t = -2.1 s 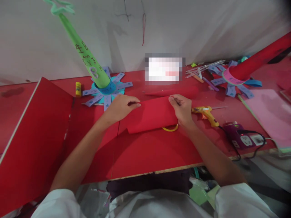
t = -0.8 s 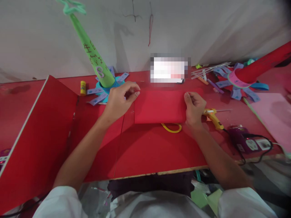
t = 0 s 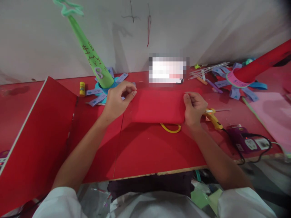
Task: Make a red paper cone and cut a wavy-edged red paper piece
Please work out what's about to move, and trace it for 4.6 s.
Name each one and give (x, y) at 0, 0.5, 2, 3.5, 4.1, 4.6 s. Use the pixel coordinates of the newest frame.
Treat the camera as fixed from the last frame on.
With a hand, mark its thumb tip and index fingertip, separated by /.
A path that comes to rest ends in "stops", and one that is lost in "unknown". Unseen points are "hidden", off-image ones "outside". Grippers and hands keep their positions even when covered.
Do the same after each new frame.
red paper sheet: (158, 106) (156, 105) (147, 125) stops
scissors with red and yellow handles: (170, 130) (170, 130) (170, 130) (146, 109) (159, 108) (159, 107)
left hand: (135, 92)/(135, 92) (132, 91)/(132, 91) (126, 114)/(128, 115) (129, 118)/(140, 116) stops
right hand: (187, 93)/(184, 97) (182, 95)/(181, 93) (160, 111)/(160, 110) (172, 120)/(166, 114) (172, 110)/(165, 104) (155, 115)/(146, 108)

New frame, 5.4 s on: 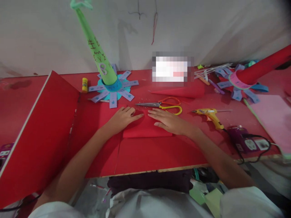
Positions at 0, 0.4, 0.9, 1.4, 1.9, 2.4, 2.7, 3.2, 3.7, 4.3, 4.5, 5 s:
red paper sheet: (147, 125) (147, 125) (147, 121) (147, 125) (147, 125) (147, 126) (148, 125) (148, 125) (153, 120) stops
left hand: (132, 116)/(142, 114) (136, 120)/(144, 118) (151, 142)/(152, 130) (152, 155)/(151, 137) (151, 156)/(150, 141) (137, 126)/(138, 116) (134, 117)/(130, 108) (133, 114)/(133, 112) (132, 106)/(129, 110) (131, 107)/(129, 113) (131, 107)/(129, 112) (131, 108)/(131, 111)
right hand: (155, 124)/(147, 115) (155, 120)/(146, 117) (156, 120)/(146, 116) (156, 120)/(145, 117) (155, 122)/(145, 116) (155, 122)/(146, 117) (155, 122)/(145, 117) (160, 114)/(153, 109) (164, 108)/(163, 109) stops

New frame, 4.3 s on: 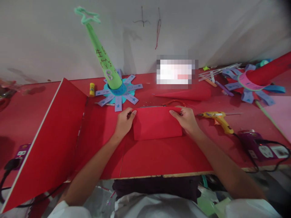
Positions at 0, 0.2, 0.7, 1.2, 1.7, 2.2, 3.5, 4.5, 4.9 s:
left hand: (135, 110)/(133, 116) (135, 111)/(134, 115) (136, 111)/(135, 114) (136, 111)/(135, 115) (135, 111)/(134, 116) (136, 110)/(134, 116) (135, 110)/(136, 110) stops
right hand: (169, 111)/(169, 114) (168, 111)/(169, 113) (168, 112)/(168, 112) (168, 112)/(169, 112) (168, 112)/(169, 112) (168, 112)/(169, 112) (170, 110)/(171, 114) (173, 109)/(170, 106) (174, 108)/(171, 106)

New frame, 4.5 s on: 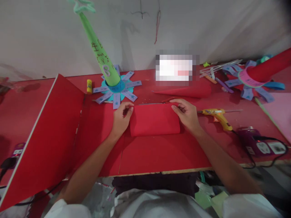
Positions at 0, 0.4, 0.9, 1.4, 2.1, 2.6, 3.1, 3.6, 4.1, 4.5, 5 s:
red paper sheet: (155, 120) (155, 120) (154, 122) (153, 125) stops
left hand: (133, 107)/(133, 107) (132, 107)/(133, 107) (132, 108)/(133, 108) (132, 114)/(135, 113) (132, 114)/(136, 111) (142, 119)/(143, 117) (147, 127)/(149, 119) (151, 138)/(150, 121) stops
right hand: (172, 106)/(170, 103) (173, 105)/(170, 104) (171, 107)/(168, 106) (167, 111)/(164, 111) (168, 113)/(164, 114) (168, 112)/(163, 114) (166, 113)/(163, 114) (158, 140)/(155, 131) (157, 158)/(155, 142) (152, 158)/(153, 136) (158, 153)/(156, 137)

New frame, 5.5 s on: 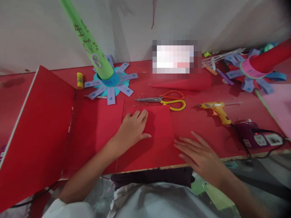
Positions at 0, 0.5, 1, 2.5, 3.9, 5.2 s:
left hand: (149, 134)/(146, 114) (149, 134)/(145, 116) (156, 152)/(150, 130) (156, 154)/(152, 138) (140, 154)/(139, 141) (178, 155)/(179, 144)
right hand: (182, 152)/(172, 143) (155, 124)/(146, 112) (153, 124)/(145, 112) (153, 124)/(146, 112) (153, 124)/(146, 112) (151, 125)/(143, 114)

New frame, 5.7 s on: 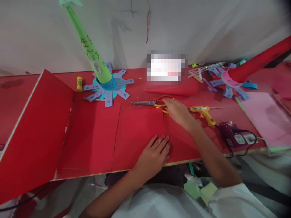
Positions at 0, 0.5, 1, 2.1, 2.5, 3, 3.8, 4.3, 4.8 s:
red paper sheet: (142, 124) (143, 123) (143, 125) (143, 120) (144, 119) (148, 117) (152, 108) (147, 108) (147, 112)
scissors with red and yellow handles: (156, 104) (157, 101) (126, 111) (96, 124) stops
left hand: (169, 155)/(170, 143) (170, 155)/(170, 144) (170, 155)/(170, 144) (154, 148)/(150, 136) (138, 137)/(140, 127) (136, 126)/(143, 119) (134, 115)/(147, 111) (128, 119)/(133, 120) (139, 132)/(145, 122)
right hand: (169, 106)/(162, 100) (172, 103)/(163, 99) (142, 105)/(136, 104) (143, 131)/(136, 120) (145, 126)/(141, 116) (150, 124)/(146, 117) (163, 109)/(150, 100) (158, 118)/(148, 113) (153, 130)/(147, 122)

